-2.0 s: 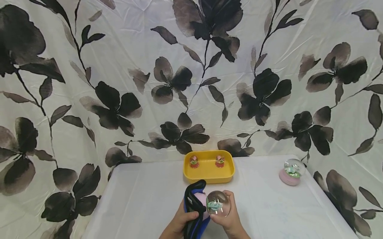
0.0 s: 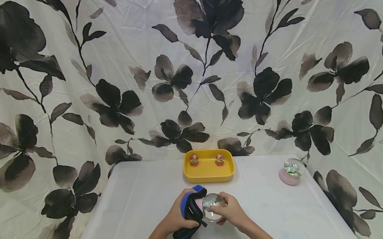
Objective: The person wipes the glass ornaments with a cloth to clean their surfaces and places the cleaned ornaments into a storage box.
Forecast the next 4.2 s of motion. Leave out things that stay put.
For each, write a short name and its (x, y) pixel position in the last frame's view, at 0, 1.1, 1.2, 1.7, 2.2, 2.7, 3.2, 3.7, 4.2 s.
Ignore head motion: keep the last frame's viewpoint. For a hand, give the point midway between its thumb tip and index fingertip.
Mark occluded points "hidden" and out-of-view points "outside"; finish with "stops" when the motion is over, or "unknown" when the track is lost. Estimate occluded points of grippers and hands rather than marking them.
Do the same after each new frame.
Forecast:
blue and black cloth: (191, 211) (194, 212) (194, 212) (195, 210) (193, 211) (192, 212) (199, 214) (195, 213) (194, 211)

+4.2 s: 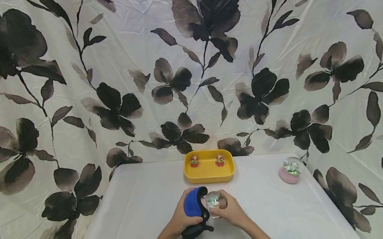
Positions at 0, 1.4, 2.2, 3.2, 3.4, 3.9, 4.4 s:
glass globe with pink base: (212, 202) (214, 206) (213, 203) (216, 202) (214, 202) (216, 201) (223, 195)
right hand: (205, 200) (207, 199) (210, 202) (212, 198) (210, 196) (215, 194) (223, 186)

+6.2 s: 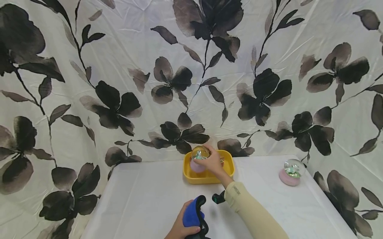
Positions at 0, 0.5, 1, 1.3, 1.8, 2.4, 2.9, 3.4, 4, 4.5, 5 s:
blue and black cloth: (195, 217) (195, 217) (193, 218) (194, 218) (193, 218) (191, 218) (188, 220) (186, 220) (185, 225) stops
glass globe with pink base: (200, 159) (199, 164) (199, 166) stops
left hand: (192, 209) (191, 209) (190, 210) (190, 209) (189, 211) (188, 212) (185, 213) (183, 213) stops
right hand: (193, 151) (192, 156) (191, 160) (190, 160) (190, 162) (192, 161) (212, 156) (252, 150) (287, 154) (294, 164) (285, 171)

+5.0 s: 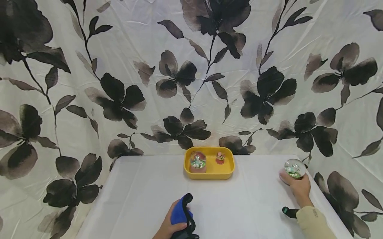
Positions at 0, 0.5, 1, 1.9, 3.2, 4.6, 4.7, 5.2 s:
blue and black cloth: (183, 216) (183, 213) (184, 214) (186, 202) (196, 203) (194, 198) stops
glass globe with pink base: (293, 172) (293, 172) (285, 172) (254, 174) (212, 197) (208, 193) (211, 193) (212, 191)
left hand: (180, 208) (179, 206) (180, 206) (184, 194) (193, 186) (194, 184) (196, 185) (199, 184)
right hand: (285, 171) (283, 171) (277, 172) (247, 174) (208, 198) (206, 198) (208, 198) (211, 185)

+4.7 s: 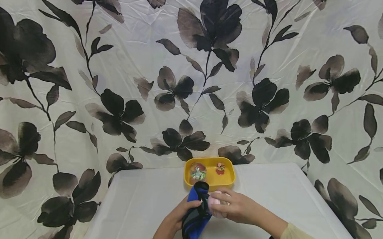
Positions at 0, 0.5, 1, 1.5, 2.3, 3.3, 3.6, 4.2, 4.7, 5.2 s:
left hand: (197, 196) (200, 195) (195, 193) (195, 193) (195, 191) (198, 196) (198, 198) (195, 193) (201, 208) (198, 199)
right hand: (209, 209) (212, 195) (211, 196) (209, 207) (211, 195) (214, 193) (215, 193) (214, 197) (210, 198) (207, 212)

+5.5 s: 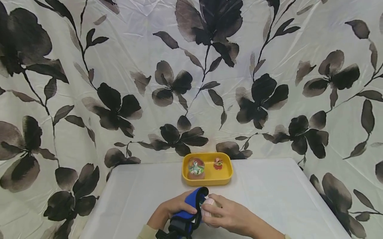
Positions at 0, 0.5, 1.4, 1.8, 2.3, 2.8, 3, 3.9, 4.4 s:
blue and black cloth: (188, 214) (195, 209) (195, 209) (194, 207) (193, 208) stops
glass globe with pink base: (205, 208) (210, 201) (213, 204) (212, 197) (212, 201) (207, 198) (208, 199) (210, 201) (212, 205)
left hand: (197, 198) (199, 195) (197, 196) (194, 191) (194, 193) (190, 193) (191, 193) (192, 195) (195, 198)
right hand: (201, 216) (209, 201) (209, 198) (210, 195) (209, 192) (207, 196) (207, 194) (209, 195) (209, 198)

